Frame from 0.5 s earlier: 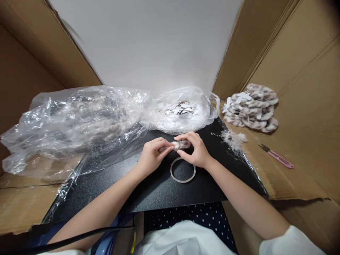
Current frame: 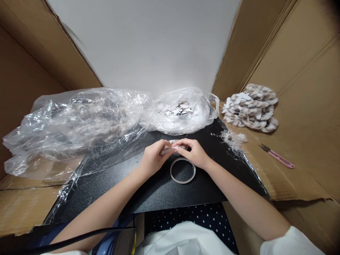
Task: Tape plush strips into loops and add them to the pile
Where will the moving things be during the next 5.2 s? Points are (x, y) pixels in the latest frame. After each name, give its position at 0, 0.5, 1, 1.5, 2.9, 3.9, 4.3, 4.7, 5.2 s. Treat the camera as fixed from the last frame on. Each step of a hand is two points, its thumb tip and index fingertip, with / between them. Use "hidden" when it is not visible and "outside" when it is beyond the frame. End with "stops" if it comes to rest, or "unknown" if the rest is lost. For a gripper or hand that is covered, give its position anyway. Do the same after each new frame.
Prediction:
white and brown plush strip: (175, 146) (171, 146) (170, 149) (173, 137) (179, 164) (168, 152) (169, 156) (173, 150) (176, 147)
left hand: (173, 151)/(171, 150) (171, 148)/(170, 141) (173, 148)/(174, 147) (174, 145)/(169, 141) (175, 148)/(171, 143) (172, 148)/(163, 142) (174, 152)/(167, 146) (177, 153)/(174, 149) (176, 154)/(171, 155)
right hand: (176, 148)/(172, 148) (174, 150)/(176, 151) (174, 150)/(178, 153) (174, 145)/(173, 141) (177, 144)/(172, 143) (176, 152)/(168, 142) (176, 153)/(171, 154) (177, 149)/(173, 149) (176, 152)/(177, 157)

